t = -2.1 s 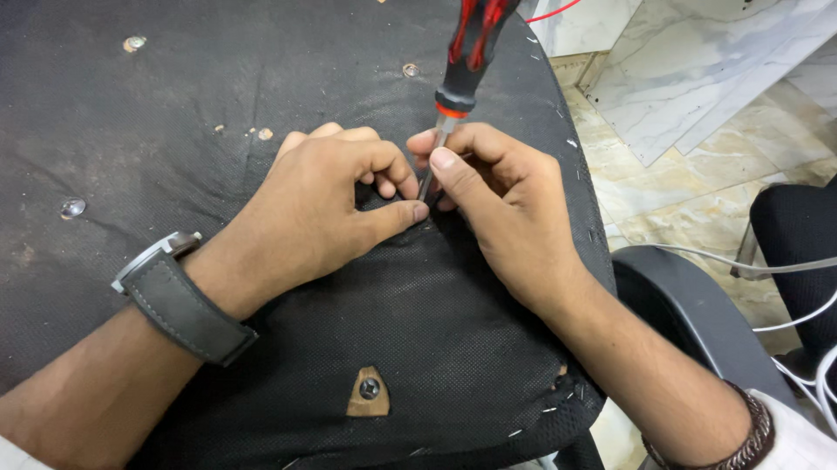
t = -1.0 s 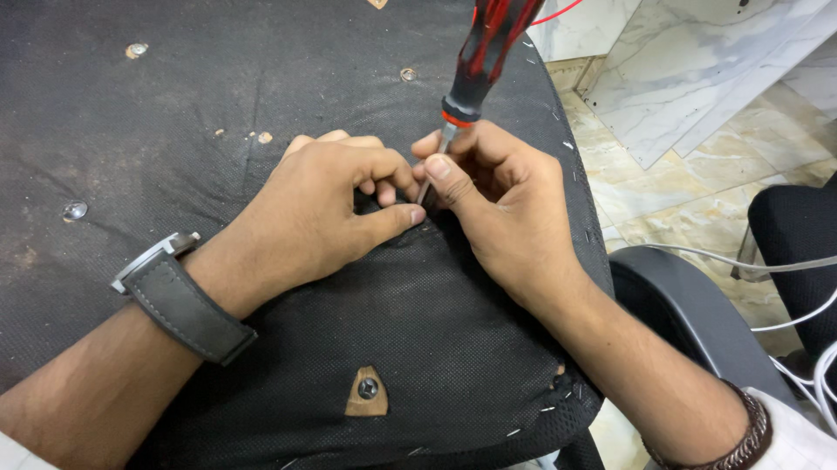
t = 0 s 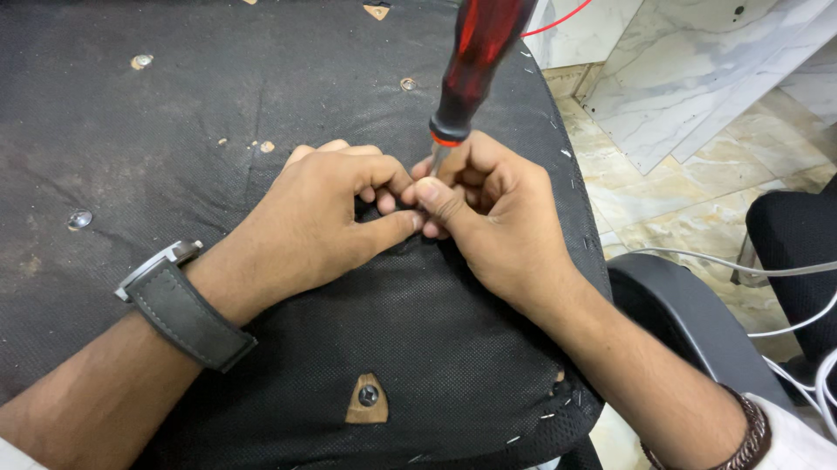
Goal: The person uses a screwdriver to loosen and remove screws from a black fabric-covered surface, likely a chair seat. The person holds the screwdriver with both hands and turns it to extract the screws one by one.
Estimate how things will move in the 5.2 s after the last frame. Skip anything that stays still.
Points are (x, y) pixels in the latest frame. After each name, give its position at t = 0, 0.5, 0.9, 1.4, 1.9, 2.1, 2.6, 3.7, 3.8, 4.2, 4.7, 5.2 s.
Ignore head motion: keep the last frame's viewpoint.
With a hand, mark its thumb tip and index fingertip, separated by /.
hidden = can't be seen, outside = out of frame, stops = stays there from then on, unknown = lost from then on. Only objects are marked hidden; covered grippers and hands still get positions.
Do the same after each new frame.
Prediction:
right hand: (424, 185)/(426, 182) (438, 165)/(422, 164) (434, 171)/(418, 170) (429, 172)/(416, 163) (431, 168)/(411, 153) (433, 170)/(407, 163) (431, 169)/(415, 164) (437, 161)/(421, 165) (432, 169)/(425, 174) (441, 163)/(419, 161) (438, 165)/(418, 156) (424, 176)/(419, 175)

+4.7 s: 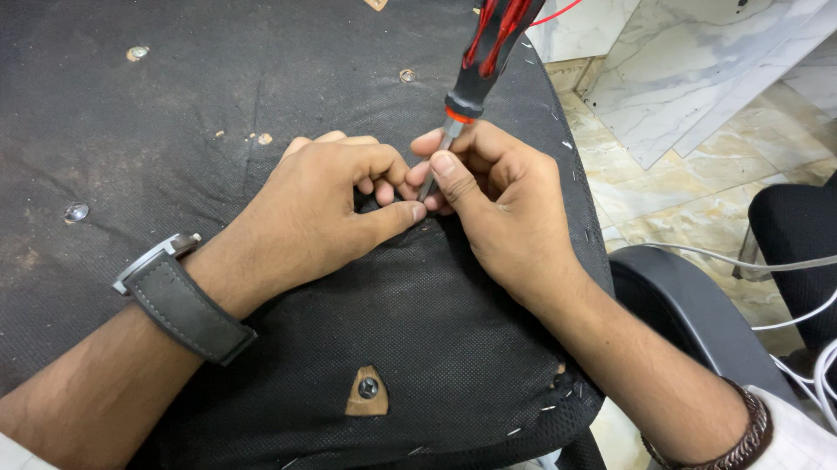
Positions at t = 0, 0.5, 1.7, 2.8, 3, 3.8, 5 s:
red and black screwdriver: (464, 103) (460, 113) (450, 118) (455, 108) (461, 106) (467, 113) (465, 105)
right hand: (440, 156)/(420, 148) (426, 168)/(421, 167) (426, 166)/(425, 170) (426, 162)/(439, 166) (437, 162)/(423, 147) (428, 161)/(444, 169) (438, 160)/(425, 148)

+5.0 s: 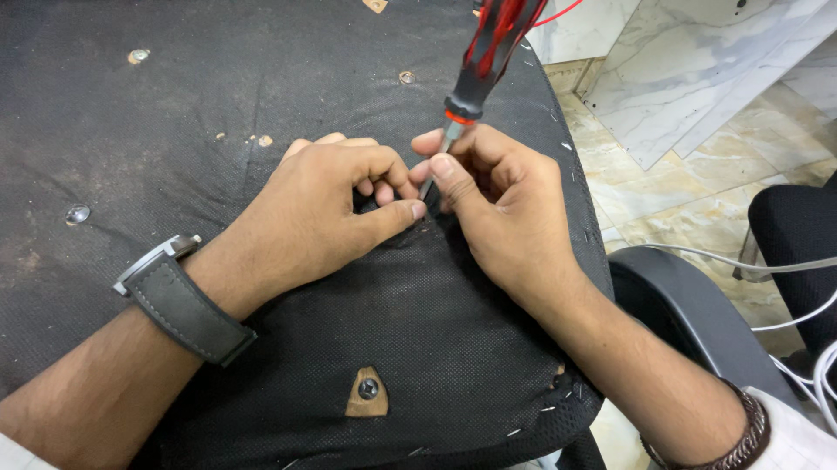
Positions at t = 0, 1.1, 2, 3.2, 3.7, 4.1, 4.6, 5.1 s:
red and black screwdriver: (464, 106) (455, 107) (455, 108) (440, 112) (447, 105) (466, 115) (462, 107) (460, 116)
right hand: (438, 161)/(425, 149) (434, 160)/(429, 165) (438, 160)/(419, 157) (423, 167)/(419, 171) (431, 169)/(424, 169) (437, 161)/(425, 162) (437, 157)/(422, 155) (429, 166)/(439, 176)

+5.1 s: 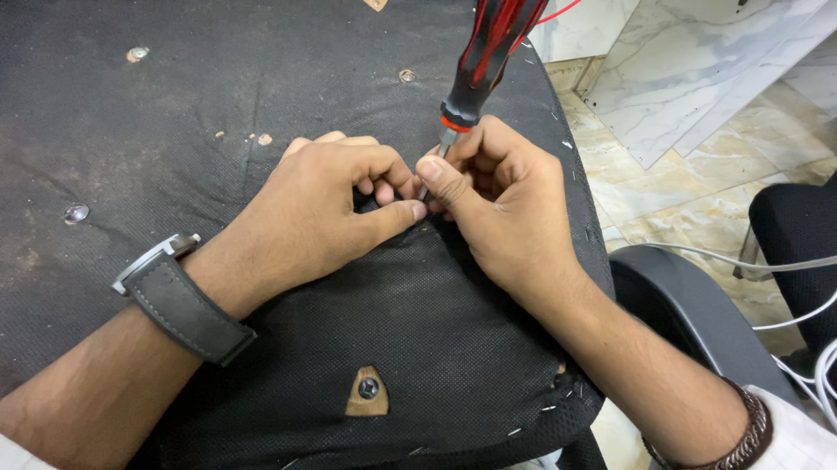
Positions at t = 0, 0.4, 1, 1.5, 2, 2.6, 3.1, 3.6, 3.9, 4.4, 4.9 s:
right hand: (429, 163)/(439, 173) (439, 158)/(425, 156) (435, 157)/(423, 152) (436, 161)/(431, 160) (447, 148)/(420, 148) (435, 158)/(429, 166) (431, 162)/(423, 157) (436, 157)/(424, 150) (429, 162)/(439, 168) stops

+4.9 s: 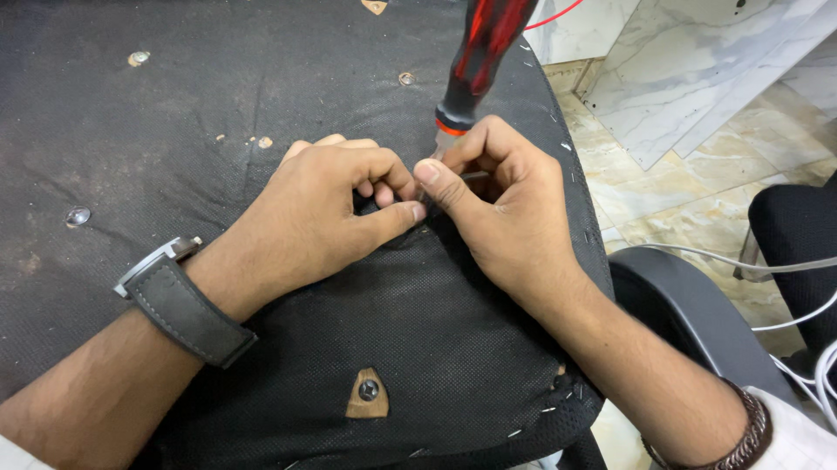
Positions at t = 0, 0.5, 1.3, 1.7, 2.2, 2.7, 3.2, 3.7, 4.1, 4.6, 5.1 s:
right hand: (427, 169)/(444, 172) (425, 168)/(441, 173) (432, 163)/(425, 163) (436, 162)/(423, 170) (436, 163)/(423, 161) (428, 159)/(427, 164) (434, 160)/(421, 160) (435, 163)/(419, 160) (433, 161)/(420, 163) (427, 169)/(445, 175) (423, 173)/(427, 174)

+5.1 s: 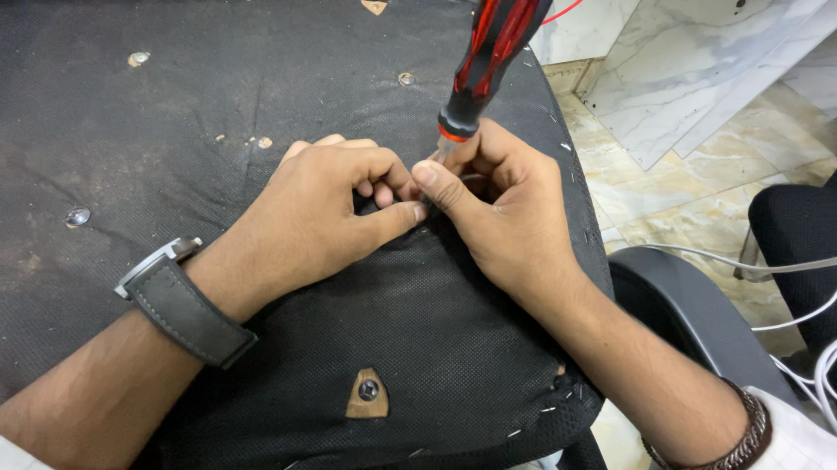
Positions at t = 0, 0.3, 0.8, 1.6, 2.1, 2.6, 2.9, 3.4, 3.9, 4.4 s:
red and black screwdriver: (459, 120) (454, 114) (462, 105) (462, 122) (458, 122) (458, 125) (450, 114) (444, 112) (437, 109) (464, 118)
right hand: (426, 171)/(429, 172) (432, 166)/(419, 166) (438, 160)/(422, 162) (423, 178)/(436, 183) (419, 179)/(440, 180) (424, 177)/(431, 176) (432, 172)/(416, 164) (429, 170)/(420, 170) (428, 175)/(422, 166) (435, 168)/(418, 151)

